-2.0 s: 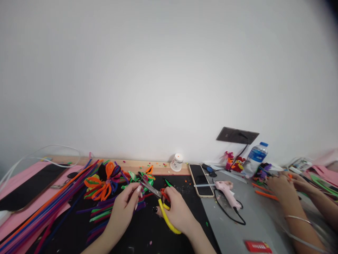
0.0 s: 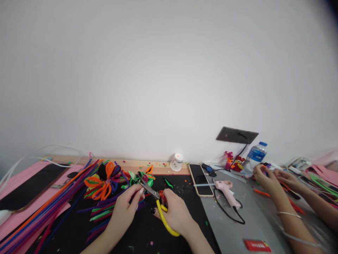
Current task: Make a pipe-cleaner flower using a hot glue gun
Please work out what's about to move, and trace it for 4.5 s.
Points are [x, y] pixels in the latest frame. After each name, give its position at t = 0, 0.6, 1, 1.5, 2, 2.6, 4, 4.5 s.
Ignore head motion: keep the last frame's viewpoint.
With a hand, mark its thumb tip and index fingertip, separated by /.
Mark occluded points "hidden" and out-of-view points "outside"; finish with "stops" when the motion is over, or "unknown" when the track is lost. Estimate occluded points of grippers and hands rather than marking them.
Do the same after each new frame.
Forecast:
scissors with red and yellow handles: [160, 198] [160, 198] [159, 198] [160, 199] [160, 200] [161, 197] [175, 184] [175, 184]
purple and blue pipe-cleaner petal: [144, 189] [145, 189] [144, 189] [145, 190] [146, 190] [148, 187] [157, 200] [159, 203]
left hand: [142, 191]/[144, 195] [143, 190]/[146, 194] [143, 189]/[146, 194] [143, 191]/[145, 195] [145, 189]/[145, 199] [144, 188]/[146, 193] [154, 198]/[151, 201] [159, 204]/[156, 210]
right hand: [157, 211]/[164, 204] [156, 211]/[164, 204] [157, 211]/[165, 206] [164, 209]/[166, 210] [166, 210]/[168, 209] [165, 203]/[168, 206] [159, 200]/[162, 210] [160, 195]/[162, 202]

